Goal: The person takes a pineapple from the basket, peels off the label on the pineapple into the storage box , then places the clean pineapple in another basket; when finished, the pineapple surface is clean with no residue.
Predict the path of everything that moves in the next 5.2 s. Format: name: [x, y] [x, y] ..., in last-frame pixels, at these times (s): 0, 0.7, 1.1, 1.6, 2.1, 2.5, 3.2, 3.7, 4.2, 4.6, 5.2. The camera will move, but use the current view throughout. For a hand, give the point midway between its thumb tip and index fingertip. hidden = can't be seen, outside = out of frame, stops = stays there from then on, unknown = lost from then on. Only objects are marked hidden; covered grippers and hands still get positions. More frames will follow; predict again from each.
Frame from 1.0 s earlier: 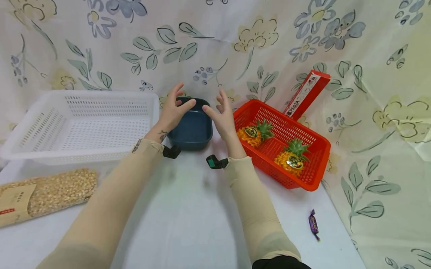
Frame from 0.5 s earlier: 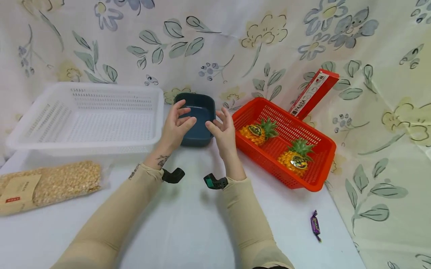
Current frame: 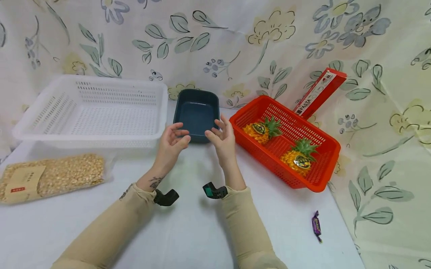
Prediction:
left hand: [186, 130] [159, 149] [128, 144] [118, 140] stops
right hand: [213, 122] [228, 134] [235, 139] [244, 139] [268, 128] [288, 116] [305, 122] [296, 143] [297, 146] [295, 150] [293, 149]

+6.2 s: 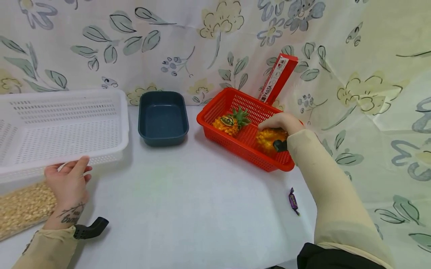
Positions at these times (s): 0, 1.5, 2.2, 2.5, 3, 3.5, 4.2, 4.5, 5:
small pineapple: [271, 139] [217, 117] [177, 151] [169, 170] [167, 186] [168, 187] [167, 187] [168, 186] [169, 181]
left hand: [71, 158] [73, 157] [72, 156] [71, 157] [71, 157] [72, 157] [114, 165] [135, 179] [135, 180]
right hand: [267, 126] [212, 114] [177, 157] [171, 176] [170, 191] [170, 193] [170, 191] [170, 192] [182, 165]

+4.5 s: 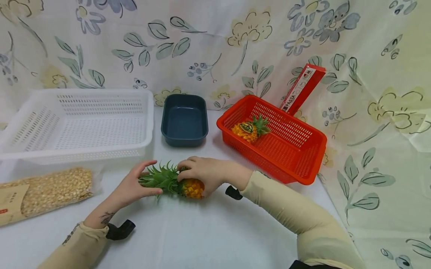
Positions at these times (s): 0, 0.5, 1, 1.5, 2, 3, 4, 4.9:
small pineapple: [187, 185] [188, 181] [188, 180] [188, 173] [189, 162] [192, 159] stops
pineapple label sticker: hidden [198, 172] [199, 171] [199, 164] [199, 153] [201, 148] [200, 149] [194, 127]
left hand: [157, 175] [157, 176] [156, 176] [157, 170] [159, 158] [162, 153] stops
right hand: [188, 191] [202, 166] [202, 178] [201, 171] [201, 159] [201, 141] [196, 145] [198, 126]

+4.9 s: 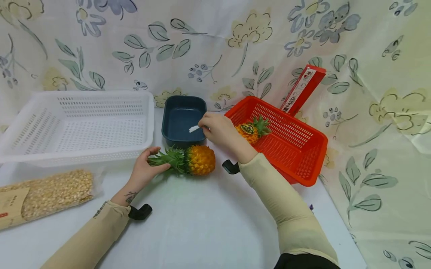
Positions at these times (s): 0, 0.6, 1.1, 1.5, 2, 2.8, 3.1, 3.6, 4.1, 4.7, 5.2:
pineapple label sticker: [195, 129] [189, 113] [187, 136] stops
left hand: [163, 156] [162, 156] [162, 156] [163, 157] [162, 156] [162, 156] [161, 157] [169, 171] [203, 158] [213, 156] [214, 153]
right hand: [199, 128] [193, 119] [194, 119] [211, 111] [233, 139] [240, 148] [244, 147] stops

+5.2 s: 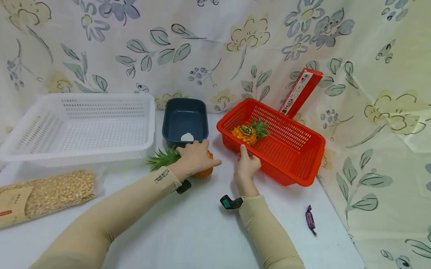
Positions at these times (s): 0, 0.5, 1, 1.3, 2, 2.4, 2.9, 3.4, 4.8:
small pineapple: [195, 164] [193, 170] [190, 183] [183, 187] [177, 186] [177, 185] [176, 185] [175, 185] [139, 120]
left hand: [213, 154] [208, 169] [197, 191] [186, 197] [186, 177] [186, 180] [183, 179] [183, 181] [149, 120]

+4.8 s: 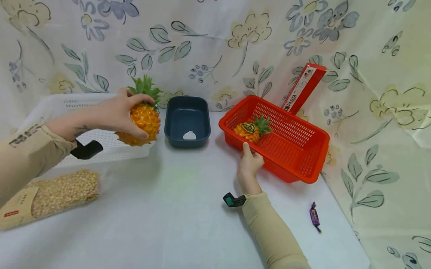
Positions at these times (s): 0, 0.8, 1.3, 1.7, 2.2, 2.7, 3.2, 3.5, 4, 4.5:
small pineapple: [140, 120] [128, 125] [120, 135] stops
left hand: [150, 120] [138, 119] [146, 108] [142, 109] [148, 156] [140, 149] stops
right hand: [246, 145] [246, 145] [246, 145] [246, 145] [247, 145] [247, 145] [247, 145] [246, 145] [223, 143] [222, 111]

